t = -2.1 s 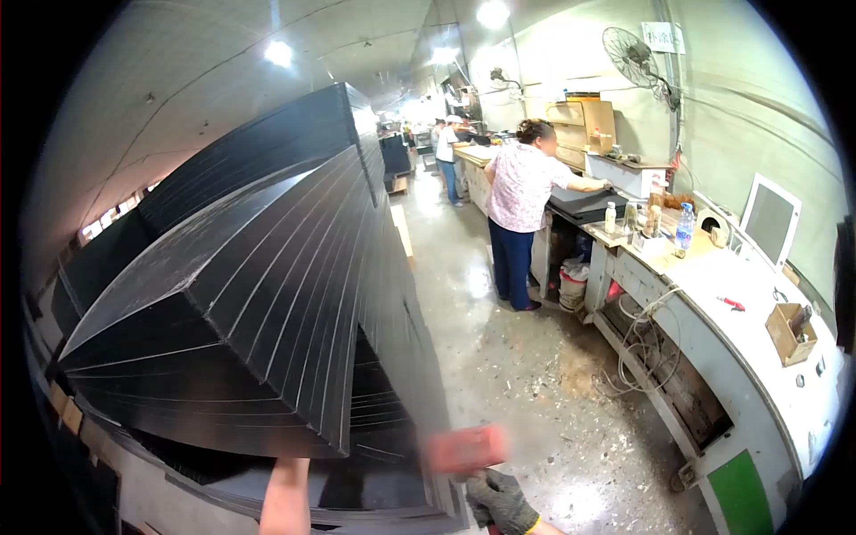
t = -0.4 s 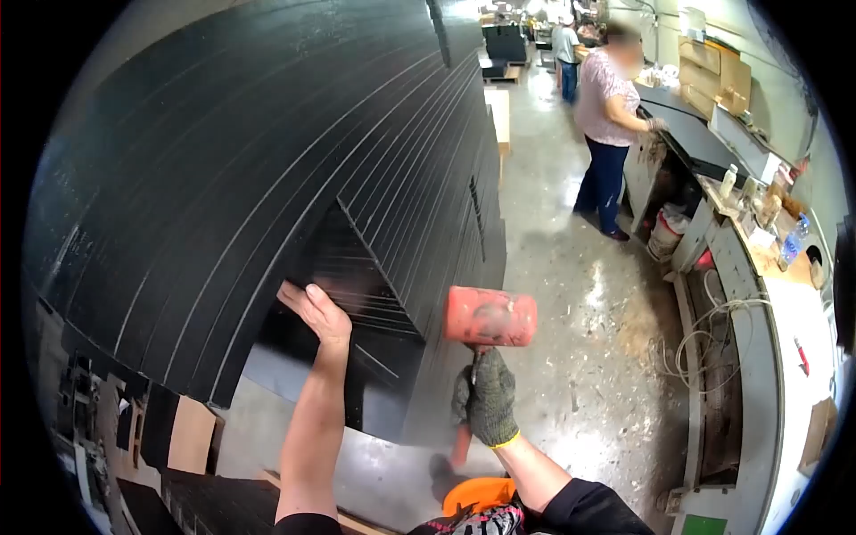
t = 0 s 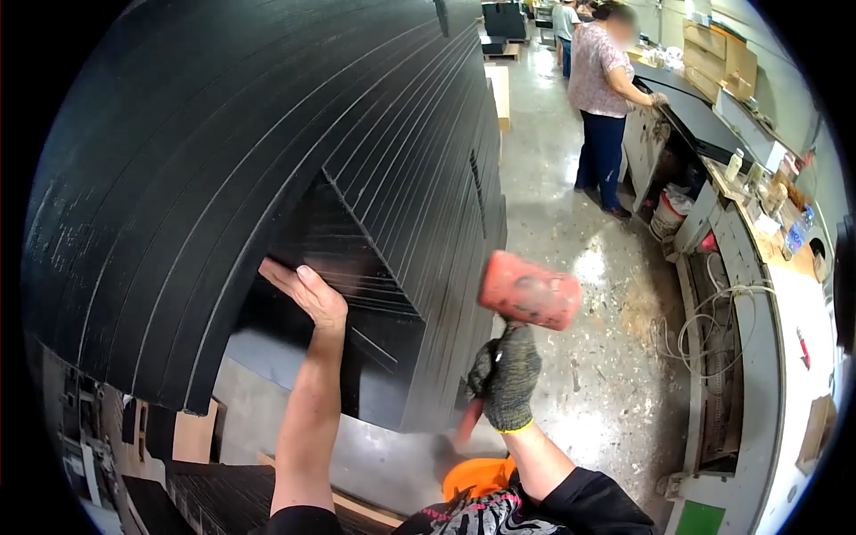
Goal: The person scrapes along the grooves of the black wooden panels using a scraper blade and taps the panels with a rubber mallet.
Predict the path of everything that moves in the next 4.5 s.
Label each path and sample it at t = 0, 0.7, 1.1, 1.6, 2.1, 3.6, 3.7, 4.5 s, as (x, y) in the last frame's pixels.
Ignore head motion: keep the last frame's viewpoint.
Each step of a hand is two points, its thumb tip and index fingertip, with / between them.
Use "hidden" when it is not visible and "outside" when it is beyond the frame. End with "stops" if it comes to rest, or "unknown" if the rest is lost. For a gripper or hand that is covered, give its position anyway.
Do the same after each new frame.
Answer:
red rubber mallet: (527, 296) (467, 312) (542, 311) (533, 309) (452, 277) (549, 247) (517, 249) (516, 189)
right hand: (519, 329)/(493, 358) (467, 346)/(473, 341) (503, 344)/(491, 354) (473, 352)/(491, 335) (469, 313)/(466, 309) (505, 281)/(494, 294) (476, 289)/(475, 297) (456, 247)/(460, 245)

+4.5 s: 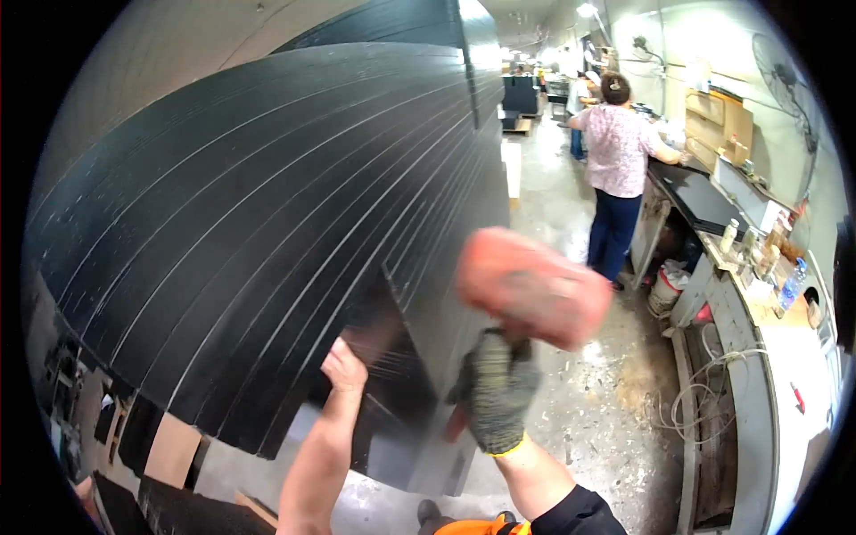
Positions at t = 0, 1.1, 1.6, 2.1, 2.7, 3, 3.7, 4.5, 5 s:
red rubber mallet: (532, 293) (512, 387) (565, 460) (575, 514) (569, 519) (572, 521) (574, 520) (566, 511) (509, 500)
left hand: (332, 336)/(306, 316) (331, 335)/(304, 320) (334, 337)/(309, 319) (323, 354)/(310, 337) (350, 426)/(344, 413) (352, 429)/(346, 408) (355, 418)/(352, 398) (330, 427)/(326, 401) (377, 418)/(369, 407)
right hand: (482, 337)/(483, 335) (488, 427)/(489, 424) (533, 494)/(537, 484) outside outside outside outside outside (475, 534)/(472, 534)

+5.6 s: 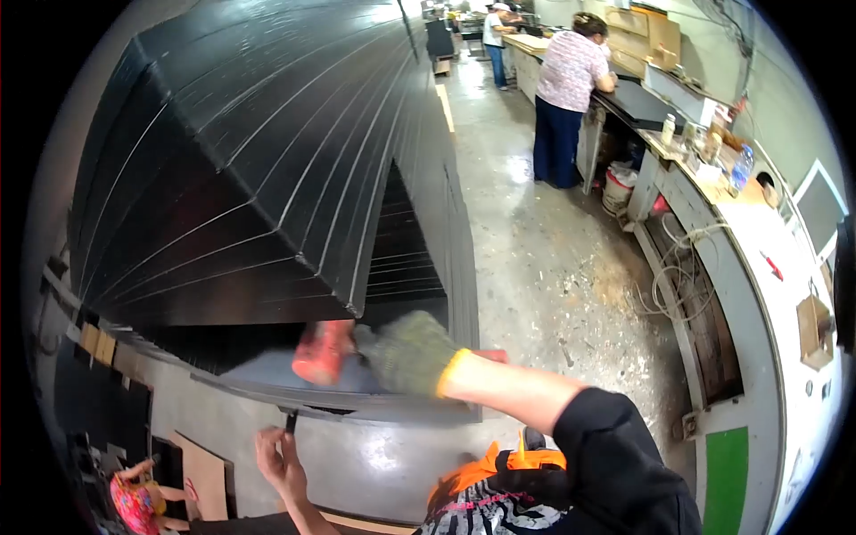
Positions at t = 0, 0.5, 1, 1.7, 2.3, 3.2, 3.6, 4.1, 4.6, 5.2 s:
red rubber mallet: (325, 350) (322, 328) (322, 328) (322, 328) (357, 369) (536, 294) (515, 278) (492, 269) (505, 248) (587, 245)
flat black scraper blade: (290, 424) (358, 406) (521, 378) (359, 409) (301, 389) (314, 349) (320, 332) (333, 324) (335, 322) (323, 322)
left hand: (288, 434)/(285, 434) (353, 426)/(349, 423) (510, 397)/(506, 395) (352, 428)/(350, 420) (304, 400)/(302, 383) (301, 350)/(315, 351) (317, 336)/(328, 344) (326, 331)/(337, 343) stops
right hand: (378, 357)/(372, 341) (415, 379)/(402, 350) (534, 389)/(520, 369) (436, 354)/(419, 327) (392, 364)/(389, 336) (533, 316)/(525, 333) (519, 293)/(510, 315) (496, 290)/(491, 291) (515, 266)/(508, 277) (559, 255)/(544, 266)

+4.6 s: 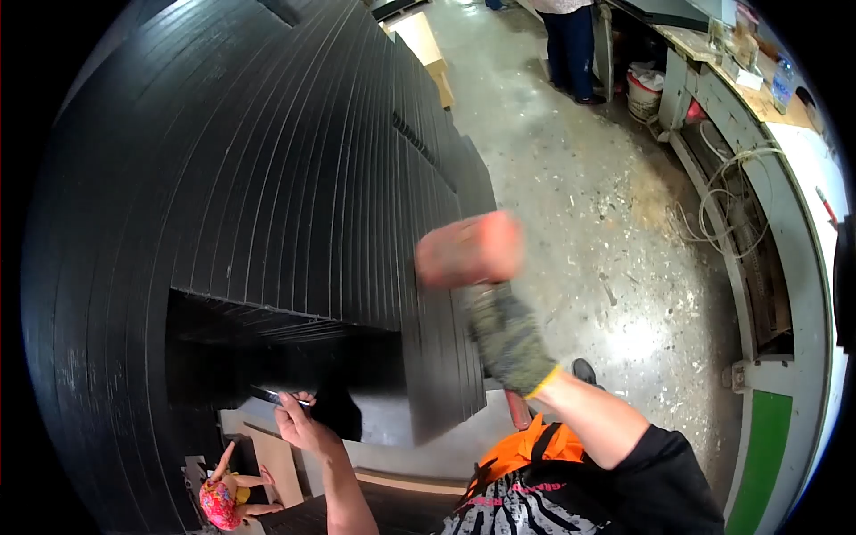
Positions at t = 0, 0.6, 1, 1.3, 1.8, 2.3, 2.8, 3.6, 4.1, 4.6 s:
red rubber mallet: (469, 254) (598, 235) (557, 217) (438, 264) (437, 247) (434, 246) (453, 287) (623, 223) (587, 274) (519, 316)
flat black scraper blade: (277, 397) (269, 399) (272, 397) (272, 399) (268, 398) (271, 398) (270, 397) (267, 400) (263, 406) (263, 408)
right hand: (475, 296)/(475, 301) (551, 264)/(532, 274) (512, 270)/(521, 248) (441, 308)/(449, 279) (441, 289)/(443, 262) (448, 288)/(451, 258) (463, 314)/(471, 303) (592, 257)/(593, 262) (565, 308)/(569, 310) (510, 345)/(518, 342)

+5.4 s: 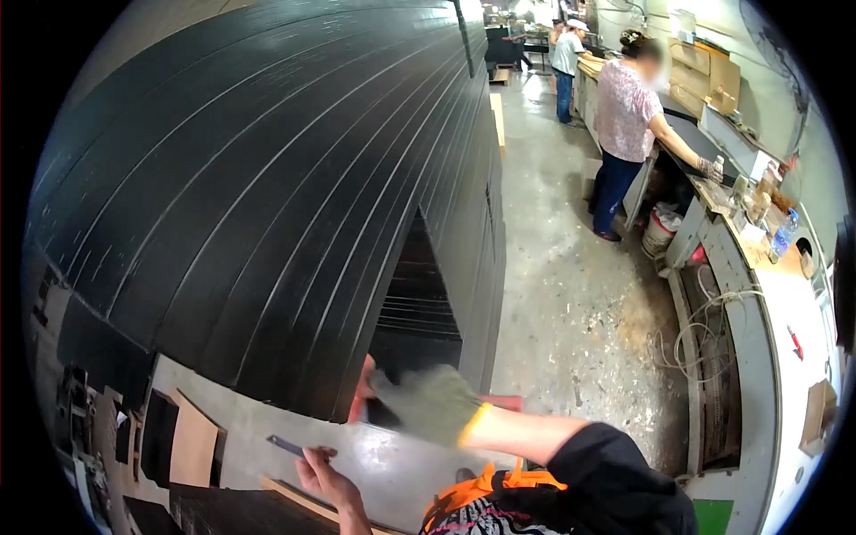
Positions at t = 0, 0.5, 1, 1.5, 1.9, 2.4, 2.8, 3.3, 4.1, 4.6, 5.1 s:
red rubber mallet: (364, 389) (369, 402) (375, 415) (319, 392) (291, 382) (248, 385) stops
flat black scraper blade: (290, 448) (312, 445) (366, 422) (444, 384) (504, 350) (504, 324) (475, 326) (460, 318) (442, 295) (430, 237) (426, 214)
left hand: (304, 450)/(319, 453) (328, 450)/(343, 457) (366, 422)/(384, 432) (449, 416)/(443, 414) (386, 433)/(374, 418) (399, 394)/(380, 366) (455, 348)/(432, 301) (424, 308)/(431, 320) (402, 307)/(419, 296) (374, 265)/(399, 243) (357, 248)/(363, 230)
right hand: (397, 402)/(385, 376) (392, 382)/(384, 359) (397, 402)/(386, 380) (461, 413)/(451, 389) (521, 365)/(517, 355) (524, 343)/(523, 329) (499, 333)/(494, 334) (491, 332)/(482, 302) (496, 313)/(464, 285) (490, 251)/(453, 221) (478, 229)/(443, 198)

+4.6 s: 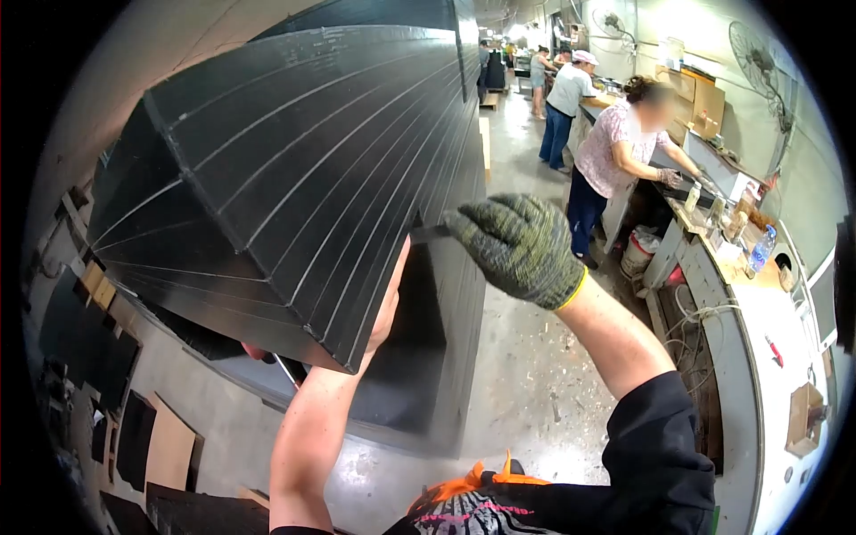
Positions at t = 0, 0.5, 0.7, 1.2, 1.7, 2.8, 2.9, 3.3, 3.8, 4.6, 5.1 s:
flat black scraper blade: (429, 233) (424, 216) (423, 267) (428, 238) (431, 287) hidden hidden hidden (493, 396) (556, 389) (572, 393)
left hand: (379, 255)/(404, 235) (359, 245)/(366, 228) (400, 285)/(409, 273) (391, 261)/(407, 247) (405, 299)/(418, 289) (343, 386)/(335, 380) (340, 384)/(333, 379) (355, 377)/(349, 372) (458, 378)/(454, 359) (439, 314)/(455, 304) (442, 350)/(456, 339)
right hand: (479, 248)/(449, 219) (469, 228)/(442, 201) (470, 287)/(453, 256) (476, 264)/(454, 227) (475, 304)/(452, 276) (402, 383)/(383, 350) (420, 349)/(402, 317) (482, 366)/(480, 358) (506, 409)/(503, 400) (564, 398)/(556, 396) (575, 403)/(566, 402)

